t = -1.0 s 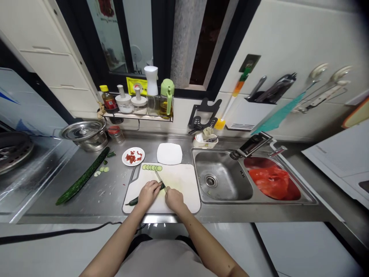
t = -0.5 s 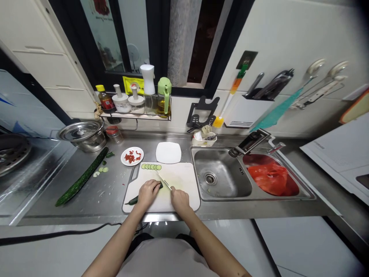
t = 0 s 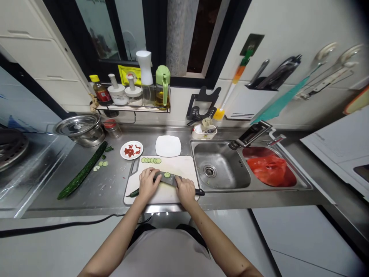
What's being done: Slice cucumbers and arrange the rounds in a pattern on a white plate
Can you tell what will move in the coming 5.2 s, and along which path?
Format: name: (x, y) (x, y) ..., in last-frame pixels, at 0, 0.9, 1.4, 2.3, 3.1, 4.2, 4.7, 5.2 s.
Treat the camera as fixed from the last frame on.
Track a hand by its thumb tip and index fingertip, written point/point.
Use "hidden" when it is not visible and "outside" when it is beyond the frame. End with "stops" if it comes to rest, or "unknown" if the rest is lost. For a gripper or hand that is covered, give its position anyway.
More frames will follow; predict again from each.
kitchen knife with black handle: (176, 182) (184, 186) (188, 185) (189, 184) (186, 183) (183, 183) (175, 178) (166, 177)
round cucumber slice: (167, 175) (163, 170) (160, 161) stops
left hand: (160, 175)/(160, 171) (160, 169)/(160, 169) (158, 159)/(158, 161) (160, 158)/(160, 159) (148, 164)/(149, 164) (153, 175)/(154, 176) (160, 178)/(161, 176) (160, 178)/(162, 175)
right hand: (177, 186)/(176, 177) (189, 192)/(188, 182) (193, 191)/(193, 182) (193, 190)/(193, 182) (190, 186)/(190, 181) (186, 187)/(187, 180) (177, 180)/(177, 181) (169, 182)/(170, 183)

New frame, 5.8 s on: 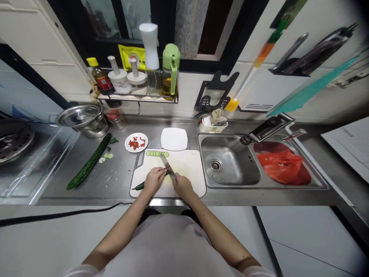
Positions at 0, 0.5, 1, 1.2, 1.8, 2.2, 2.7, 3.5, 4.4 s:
kitchen knife with black handle: (171, 172) (175, 181) (175, 180) (173, 178) (167, 169) (166, 169) (172, 178) (174, 182) (173, 178)
right hand: (175, 179)/(175, 178) (180, 189)/(179, 188) (181, 188)/(179, 187) (179, 185)/(178, 185) (173, 176)/(170, 175) (172, 176)/(169, 174) (178, 185)/(176, 185) (180, 190)/(178, 189) (179, 187)/(177, 185)

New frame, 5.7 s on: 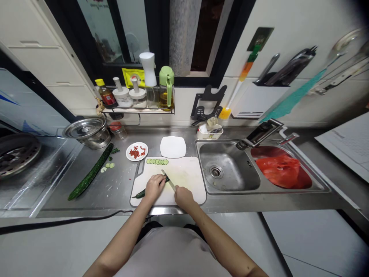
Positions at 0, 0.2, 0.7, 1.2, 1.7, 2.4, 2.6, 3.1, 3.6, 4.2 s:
kitchen knife with black handle: (173, 185) (175, 185) (181, 183) (185, 183) (188, 183) (189, 180) (187, 177) stops
partly sliced cucumber: (150, 189) (150, 189) (150, 188) (152, 187) (152, 187) (154, 187) (152, 186) (143, 179) (125, 171) (126, 171)
round cucumber slice: hidden hidden (169, 170) (171, 170) (168, 162) stops
left hand: (165, 179)/(167, 178) (165, 179)/(167, 178) (167, 173)/(166, 166) (169, 170)/(168, 170) (165, 162)/(166, 162) (167, 172)/(166, 167) (163, 189)/(161, 177) (147, 180)/(148, 170) (131, 172)/(133, 163) (131, 171)/(133, 163)
right hand: (178, 192)/(176, 192) (179, 192)/(178, 190) (181, 190)/(180, 178) (186, 191)/(185, 181) (191, 191)/(190, 181) (191, 187)/(191, 181) (190, 185)/(190, 181) stops

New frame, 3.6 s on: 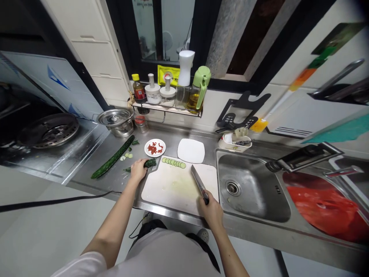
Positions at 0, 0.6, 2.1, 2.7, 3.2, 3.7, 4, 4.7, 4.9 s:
kitchen knife with black handle: (201, 186) (201, 186) (204, 194) (200, 192) (189, 195) (188, 198) stops
round cucumber slice: (183, 165) (183, 165) (184, 165) (176, 173) (176, 181) stops
left hand: (146, 167)/(149, 159) (146, 167)/(149, 159) (183, 165)/(186, 165) (173, 172)/(174, 170) (174, 183)/(173, 177) stops
right hand: (202, 197)/(204, 192) (203, 196)/(203, 191) (207, 204)/(205, 198) (203, 202)/(202, 196) (195, 205)/(193, 205) (195, 206)/(193, 207) (195, 208)/(193, 207) (194, 209)/(191, 205) (193, 208)/(190, 204)

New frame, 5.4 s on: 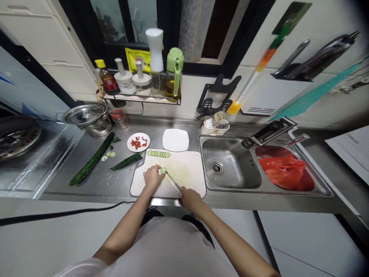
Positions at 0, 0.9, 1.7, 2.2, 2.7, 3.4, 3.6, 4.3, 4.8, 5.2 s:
kitchen knife with black handle: (176, 185) (174, 182) (175, 181) (177, 181) (182, 179) (182, 179) (183, 180) (187, 183) stops
round cucumber slice: (167, 155) (167, 155) (167, 155) (167, 155) (167, 155) (167, 155) (167, 155) (169, 154) (169, 156) (167, 170)
round cucumber slice: (164, 170) (164, 170) (163, 170) (164, 170) (157, 164) (150, 160) stops
left hand: (164, 173)/(161, 169) (163, 171)/(162, 167) (161, 172)/(163, 168) (160, 171)/(162, 168) (155, 164)/(155, 161) (147, 161)/(147, 159) (146, 161)/(147, 160) (167, 156)/(167, 152) (167, 156)/(168, 155) (166, 167)/(167, 167)
right hand: (185, 195)/(182, 193) (182, 193)/(180, 191) (183, 190)/(181, 189) (187, 189)/(185, 190) (189, 187)/(188, 188) (189, 187)/(188, 189) (190, 187)/(189, 189) (193, 190)/(192, 191) stops

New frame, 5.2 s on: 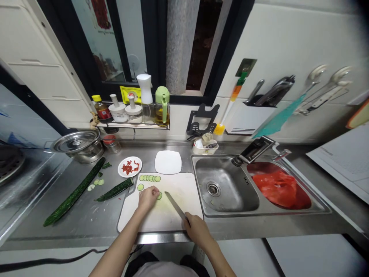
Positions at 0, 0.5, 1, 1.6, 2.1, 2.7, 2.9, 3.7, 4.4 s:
kitchen knife with black handle: (179, 211) (174, 210) (171, 210) stops
right hand: (187, 219)/(185, 221) (182, 219)/(181, 220) (180, 219)/(179, 220) (181, 218)/(179, 217) (179, 216)/(177, 215) stops

